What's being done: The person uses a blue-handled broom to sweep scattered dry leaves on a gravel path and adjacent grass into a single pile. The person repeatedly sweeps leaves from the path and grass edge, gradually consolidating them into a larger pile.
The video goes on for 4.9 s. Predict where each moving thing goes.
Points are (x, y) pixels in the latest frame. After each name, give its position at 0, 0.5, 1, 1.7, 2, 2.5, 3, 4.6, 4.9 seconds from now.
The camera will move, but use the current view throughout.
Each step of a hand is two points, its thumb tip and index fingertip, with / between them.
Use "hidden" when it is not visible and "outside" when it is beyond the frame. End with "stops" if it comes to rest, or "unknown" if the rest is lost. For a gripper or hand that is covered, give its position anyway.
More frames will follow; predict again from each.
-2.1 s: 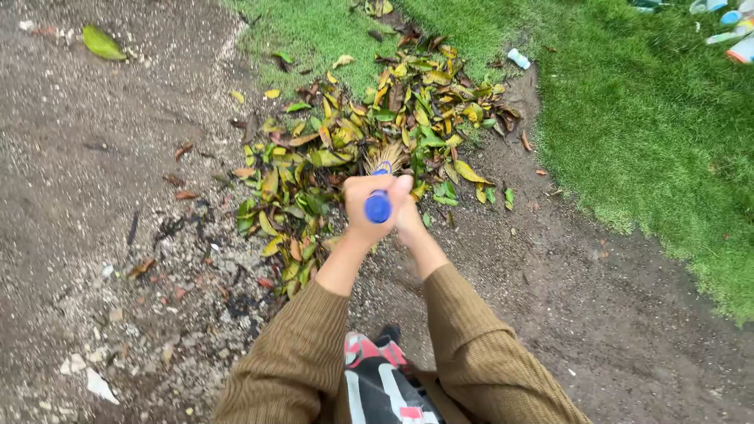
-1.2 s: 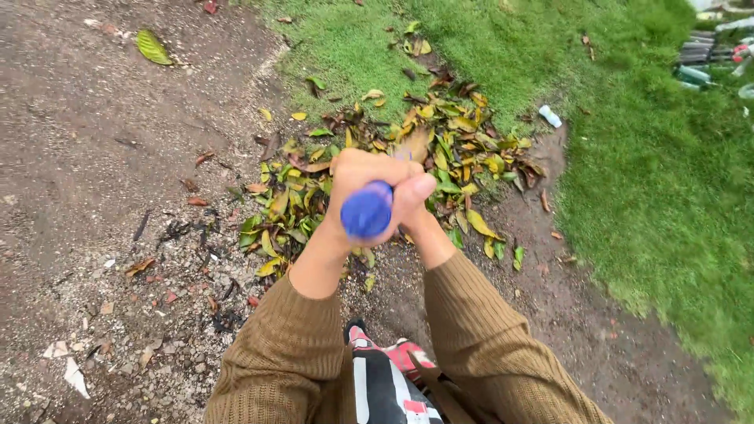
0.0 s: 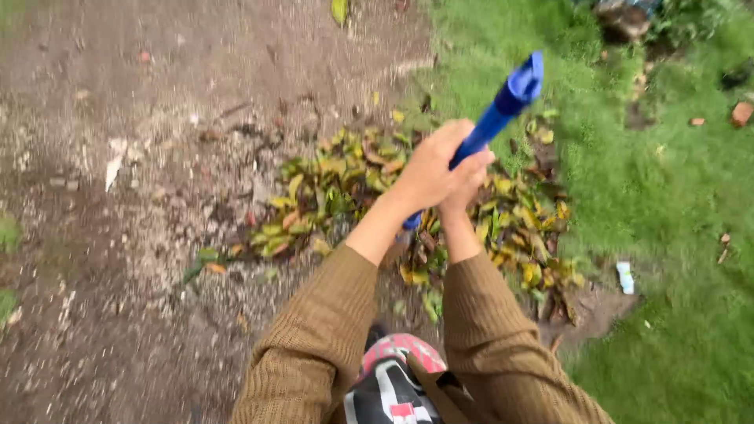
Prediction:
blue-handled broom: (454, 165) (477, 204) (486, 204) (408, 201) (409, 162) (383, 191) (388, 149) (294, 141) (260, 186)
pile of dry leaves: (412, 206) (412, 206) (417, 206) (413, 202) (409, 207) (412, 192) (403, 189) (342, 180) (347, 166)
left hand: (491, 164)/(485, 144) (475, 213)/(471, 217) (484, 190)/(482, 202) (416, 192)/(410, 200) (419, 140)/(419, 163) (385, 177)/(382, 195) (389, 133)/(387, 155) (306, 125)/(313, 144) (277, 174)/(277, 190)
right hand: (461, 114)/(458, 133) (532, 151)/(541, 156) (545, 166)/(546, 188) (436, 154)/(447, 171) (468, 144)/(474, 174) (408, 141)/(416, 159) (460, 104)/(467, 132) (354, 116)/(371, 138) (291, 134)/(305, 153)

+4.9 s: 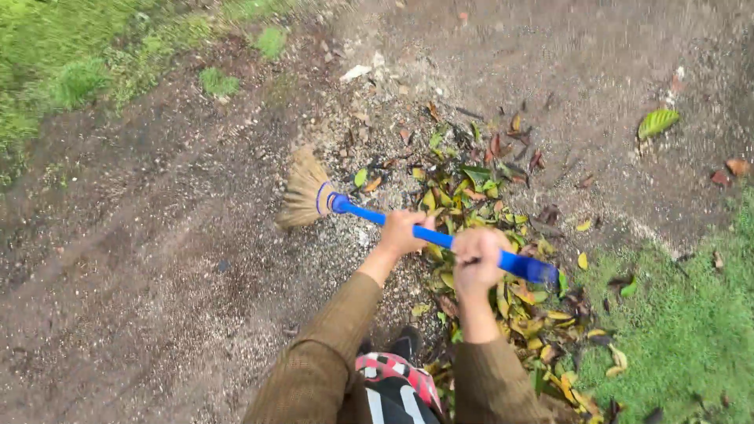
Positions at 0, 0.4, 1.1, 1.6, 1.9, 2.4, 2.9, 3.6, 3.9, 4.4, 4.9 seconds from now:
blue-handled broom: (415, 231) (446, 211) (434, 208) (440, 209) (497, 191) (451, 211) (461, 206) (515, 161) (462, 157) (504, 112) (508, 128)
pile of dry leaves: (495, 271) (497, 244) (483, 244) (488, 244) (498, 242) (493, 247) (493, 252) (511, 225) (507, 214) (488, 169) (511, 195)
left hand: (439, 226)/(424, 236) (462, 204)/(445, 215) (450, 207)/(441, 212) (453, 199)/(445, 218) (519, 184)/(502, 202) (467, 208)/(457, 219) (471, 216)/(463, 210) (540, 163)/(521, 173) (480, 156)/(467, 167) (534, 122)/(512, 141) (531, 147)/(512, 158)
right hand: (485, 241)/(476, 264) (493, 252)/(484, 272) (551, 224)/(535, 247) (528, 208)/(518, 234) (620, 241)/(616, 272) (589, 211)/(554, 226) (654, 234)/(605, 244) (642, 231)/(617, 264) (578, 146)/(547, 171) (583, 139)/(553, 168) (585, 121)/(555, 151)

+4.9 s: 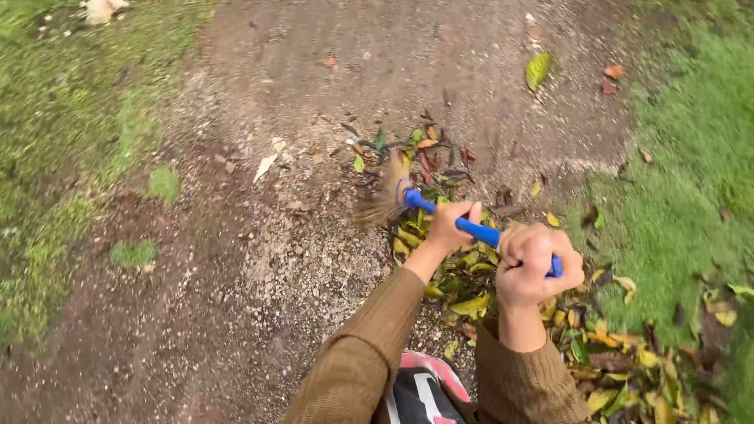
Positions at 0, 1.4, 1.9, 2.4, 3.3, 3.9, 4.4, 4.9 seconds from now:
blue-handled broom: (459, 223) (467, 129) (428, 108) (424, 109) (446, 155) (478, 156) (432, 117) (483, 68)
pile of dry leaves: (501, 289) (501, 205) (447, 175) (462, 192) (469, 224) (505, 227) (489, 193) (496, 148)
left hand: (480, 208)/(469, 224) (480, 138)/(472, 152) (451, 111)/(447, 129) (445, 111)/(437, 125) (458, 142)/(451, 163) (492, 149)/(482, 167) (449, 121)/(440, 133) (505, 79)/(490, 100)
right hand: (543, 234)/(529, 263) (559, 113)/(534, 141) (555, 88)/(521, 94) (502, 76)/(490, 107) (560, 156)/(552, 189) (575, 151)/(557, 177) (522, 95)/(502, 120) (571, 46)/(545, 81)

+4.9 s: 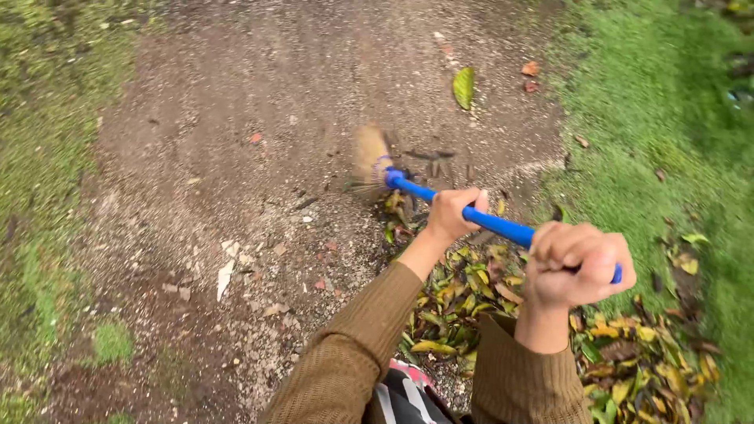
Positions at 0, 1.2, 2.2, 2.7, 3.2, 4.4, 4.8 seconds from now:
blue-handled broom: (468, 213) (462, 239) (469, 214) (487, 262) (500, 286) (491, 402) outside
pile of dry leaves: (518, 312) (556, 336) (574, 297) (586, 334) (596, 357) (584, 324) (539, 305)
left hand: (483, 195)/(472, 215) (480, 229)/(467, 237) (494, 218)/(474, 228) (513, 264)/(491, 272) (522, 286)/(501, 291) outside/(484, 423) outside
right hand: (591, 242)/(569, 274) (546, 263)/(527, 284) (503, 272)/(477, 291) (554, 307)/(528, 317) (576, 352)/(543, 351) outside outside

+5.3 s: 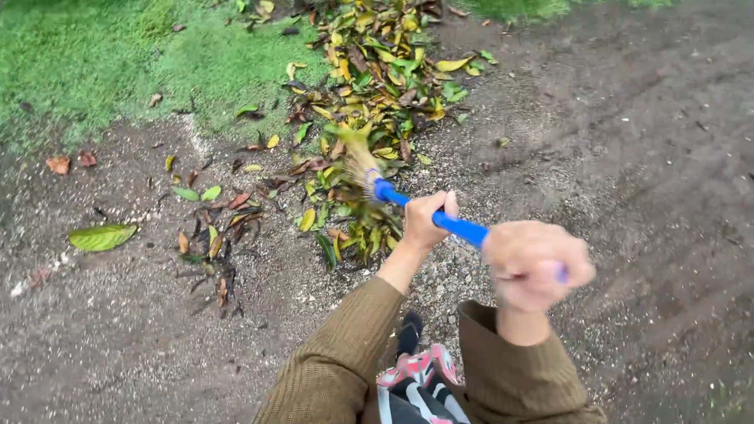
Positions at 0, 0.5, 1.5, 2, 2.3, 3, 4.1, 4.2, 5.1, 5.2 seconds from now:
blue-handled broom: (437, 218) (430, 254) (402, 274) (394, 265) (447, 295) (394, 338) (343, 381) (365, 392) (492, 263) (484, 244)
pile of dry leaves: (365, 118) (339, 143) (335, 161) (337, 174) (343, 201) (290, 243) (244, 283) (242, 286) (341, 187) (331, 177)
left hand: (457, 202)/(447, 218) (459, 236)/(447, 245) (427, 251)/(417, 264) (414, 240)/(404, 253) (463, 261)/(453, 281) (427, 303)/(415, 318) (387, 341)/(377, 340) (407, 339)/(395, 346) (509, 236)/(495, 251) (507, 226)/(489, 237)
right hand: (525, 268)/(505, 280) (463, 279)/(457, 299) (441, 299)/(435, 323) (484, 302)/(461, 308) (694, 385)/(633, 373) (476, 409)/(459, 407) outside outside (620, 374)/(574, 351) (519, 316)/(512, 313)

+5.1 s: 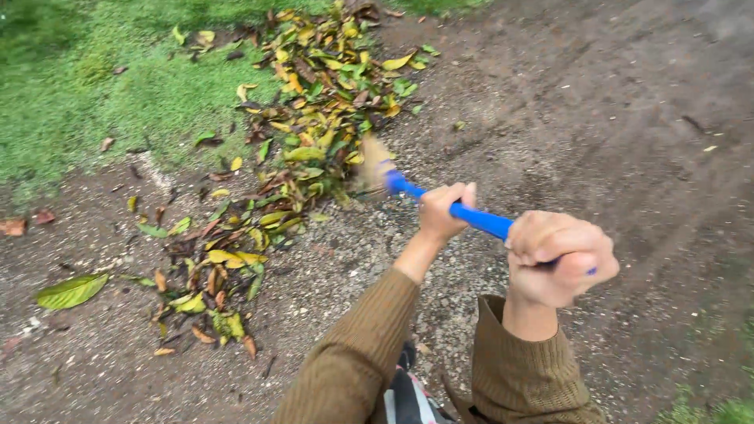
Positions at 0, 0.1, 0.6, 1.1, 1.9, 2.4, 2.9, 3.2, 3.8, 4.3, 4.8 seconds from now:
blue-handled broom: (455, 210) (447, 198) (412, 187) (393, 167) (433, 171) (475, 120) (421, 108) (484, 67) (464, 74) (509, 63) (575, 22)
pile of dry leaves: (300, 165) (291, 161) (277, 138) (275, 135) (292, 133) (324, 98) (314, 82) (327, 50) (348, 62) (389, 45) (412, 3)
left hand: (470, 190)/(462, 208) (468, 184)/(455, 199) (438, 184)/(427, 189) (420, 180)/(410, 177) (451, 161)/(442, 177) (483, 117)/(474, 135) (433, 113)/(427, 125) (492, 66)/(484, 86) (468, 99)/(457, 94) (506, 72)/(496, 87) (571, 32)/(564, 48)
right hand: (570, 258)/(533, 258) (480, 239)/(478, 245) (490, 197)/(486, 212) (472, 156)/(459, 183) (479, 176)/(472, 202) (624, 94)/(588, 128) (493, 80)/(486, 103) (606, 36)/(629, 39) (568, 15)/(563, 34) (610, 17)/(587, 41) outside/(657, 4)

